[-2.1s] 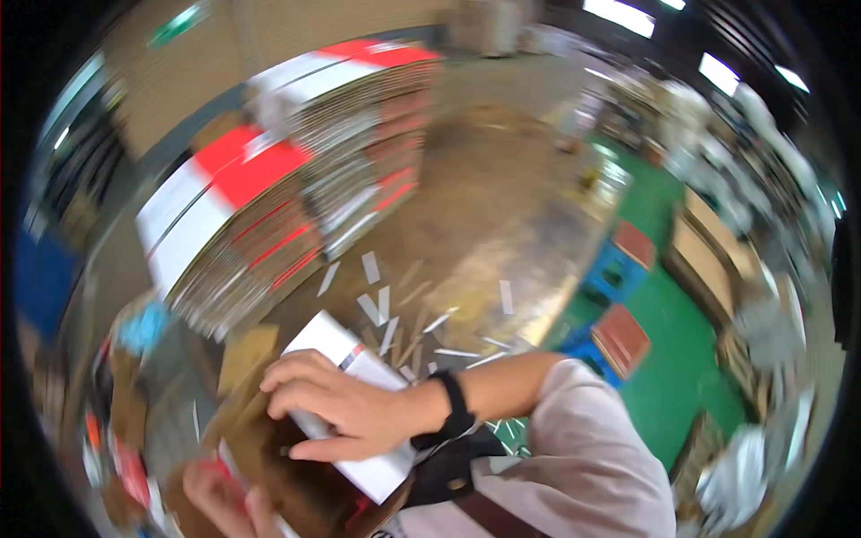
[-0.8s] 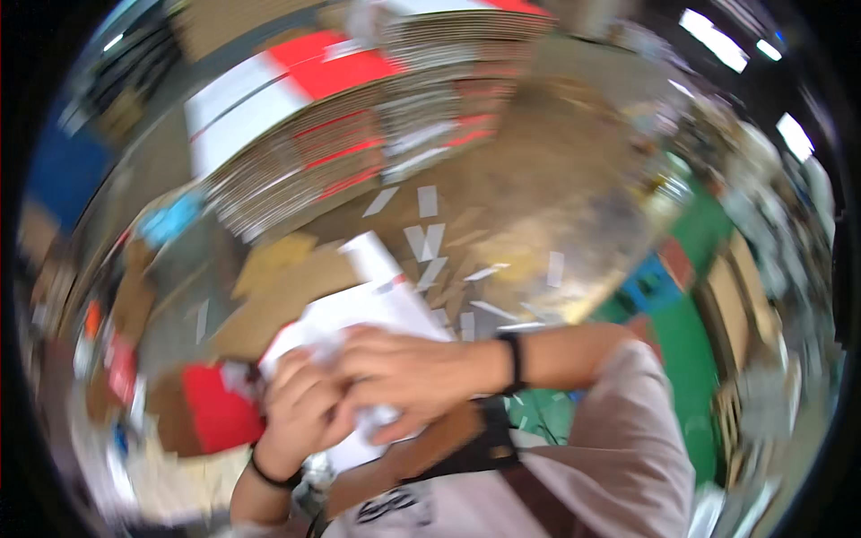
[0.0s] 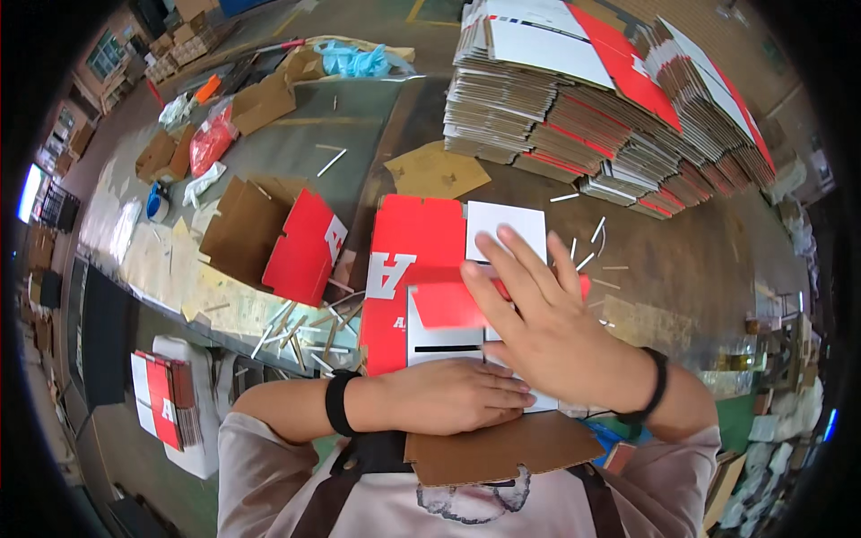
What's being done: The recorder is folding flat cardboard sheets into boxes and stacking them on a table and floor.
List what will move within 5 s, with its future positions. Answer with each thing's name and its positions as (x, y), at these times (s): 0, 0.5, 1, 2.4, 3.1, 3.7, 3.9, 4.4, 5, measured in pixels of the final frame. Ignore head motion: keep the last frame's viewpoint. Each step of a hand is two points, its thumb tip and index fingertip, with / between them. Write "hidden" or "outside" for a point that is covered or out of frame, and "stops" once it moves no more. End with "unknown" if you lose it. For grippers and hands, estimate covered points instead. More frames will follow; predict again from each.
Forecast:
red and white cardboard box: (484, 366) (479, 355) (479, 349) (475, 310) (457, 318) (310, 162) (227, 127) (250, 195) (247, 201)
red and white cardboard box: (424, 249) (424, 249) (424, 249) (424, 249) (424, 249) (424, 249) (424, 249) (424, 249) (461, 271)
left hand: (493, 421)/(514, 407) (467, 460)/(491, 432) (437, 391)/(432, 352) (389, 314)/(410, 276) (352, 351)/(376, 284) (273, 297)/(247, 267) (291, 292)/(258, 279) (306, 311)/(256, 297) (383, 287)/(372, 265)
right hand: (497, 338)/(471, 272) (557, 421)/(521, 362) (543, 410)/(536, 367) (569, 321)/(566, 279) (587, 342)/(580, 282) (480, 206)/(476, 188) (357, 131)/(344, 123) (327, 162)/(291, 148) (552, 301)/(556, 298)

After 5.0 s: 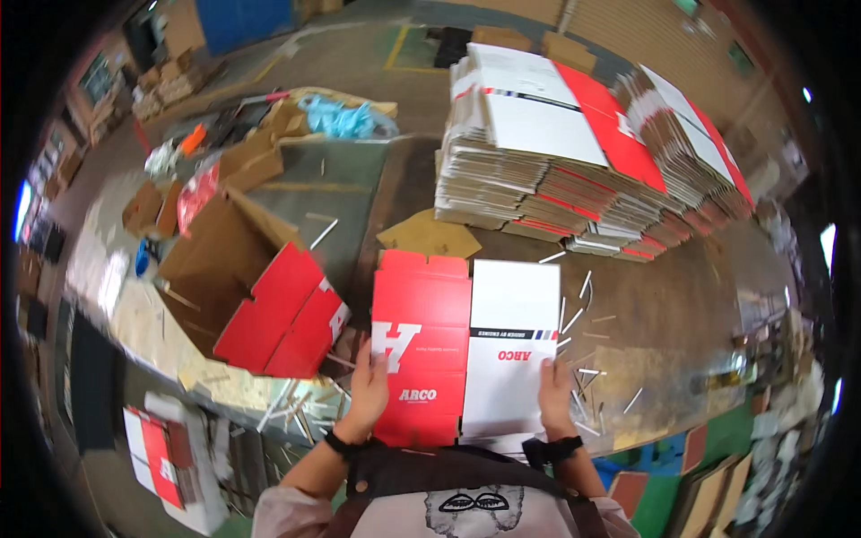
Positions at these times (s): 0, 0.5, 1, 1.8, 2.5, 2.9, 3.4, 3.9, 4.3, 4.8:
red and white cardboard box: (464, 350) (499, 381) (446, 402) (483, 417) (453, 402) (418, 414) (448, 370) (426, 400) (441, 407) (468, 406)
left hand: (386, 362)/(373, 340) (418, 423)/(472, 414) (506, 390)/(476, 382) (335, 378)/(333, 376) (488, 482)/(460, 451) (461, 486)/(446, 446) (509, 434)/(507, 381) (505, 465)/(512, 441) (493, 493)/(502, 482) (440, 478)/(441, 442)
right hand: (546, 362)/(549, 358) (574, 355)/(579, 330) (524, 429)/(548, 423) (540, 444)/(548, 423) (507, 442)/(529, 431) (539, 455)/(535, 427) (529, 422)/(513, 387) (492, 391)/(461, 353) (515, 421)/(485, 393) (538, 452)/(527, 425)

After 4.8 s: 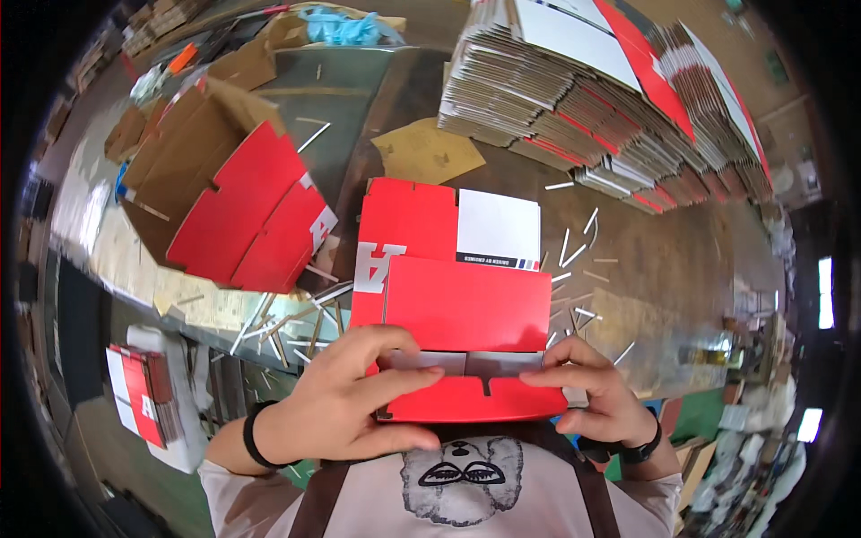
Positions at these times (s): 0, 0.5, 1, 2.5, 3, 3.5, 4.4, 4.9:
red and white cardboard box: (468, 336) (462, 336) (465, 317) (460, 180) (123, 132) (176, 167) stops
red and white cardboard box: (444, 229) (444, 229) (444, 229) (444, 229) (444, 229) (444, 229) (446, 368) (440, 362)
left hand: (430, 424)/(435, 379) (417, 339)/(388, 295) (402, 368)/(381, 309) (130, 250)/(123, 227) (200, 288)/(178, 255) (308, 330)/(292, 303) (420, 411)/(481, 376) (472, 350)/(416, 329)
right hand: (543, 401)/(534, 366) (524, 337)/(517, 326) (537, 350)/(532, 322) (588, 338)/(593, 304) (273, 88)/(249, 82) (404, 101)/(390, 85) (570, 289)/(595, 227) (620, 406)/(629, 386)

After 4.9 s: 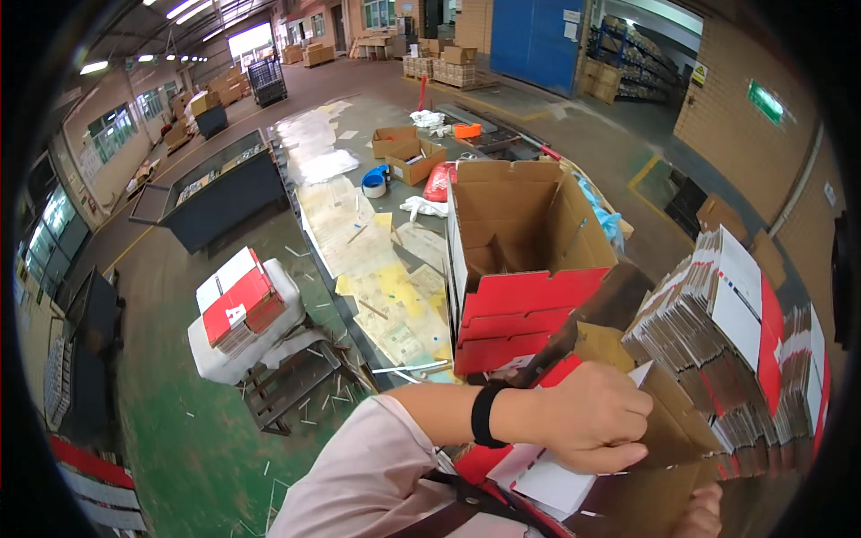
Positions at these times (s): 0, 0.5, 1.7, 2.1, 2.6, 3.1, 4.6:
red and white cardboard box: (612, 457) (601, 492) (545, 476) (559, 478) (573, 490) (564, 491) (577, 483)
left hand: (630, 458)/(602, 440) (607, 506)/(619, 492) (517, 520)/(536, 496) (529, 530)/(563, 506) (523, 530)/(558, 523) (536, 525)/(546, 524) (556, 481)/(550, 466)
right hand: (663, 532)/(666, 534) (618, 527)/(620, 526) (565, 534)/(593, 521) (550, 525)/(597, 483) (644, 438)/(657, 403) (584, 486)/(598, 446) (590, 525)/(613, 516)

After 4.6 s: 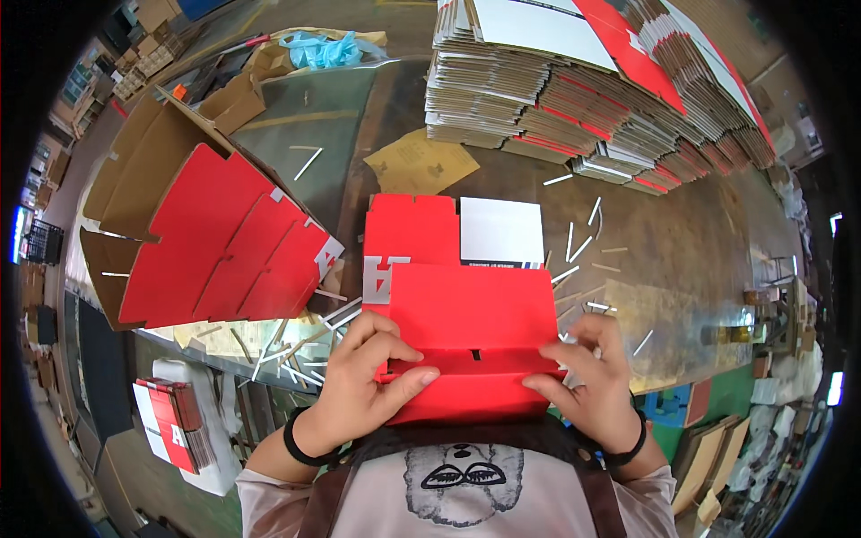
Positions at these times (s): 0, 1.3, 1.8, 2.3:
red and white cardboard box: (474, 343) (467, 358) (479, 325) hidden
left hand: (433, 376)/(411, 365) (376, 375)/(385, 356) (345, 389)/(334, 347) (96, 240)/(97, 242)
right hand: (529, 382)/(549, 353) (563, 377)/(547, 349) (524, 397)/(523, 388) outside

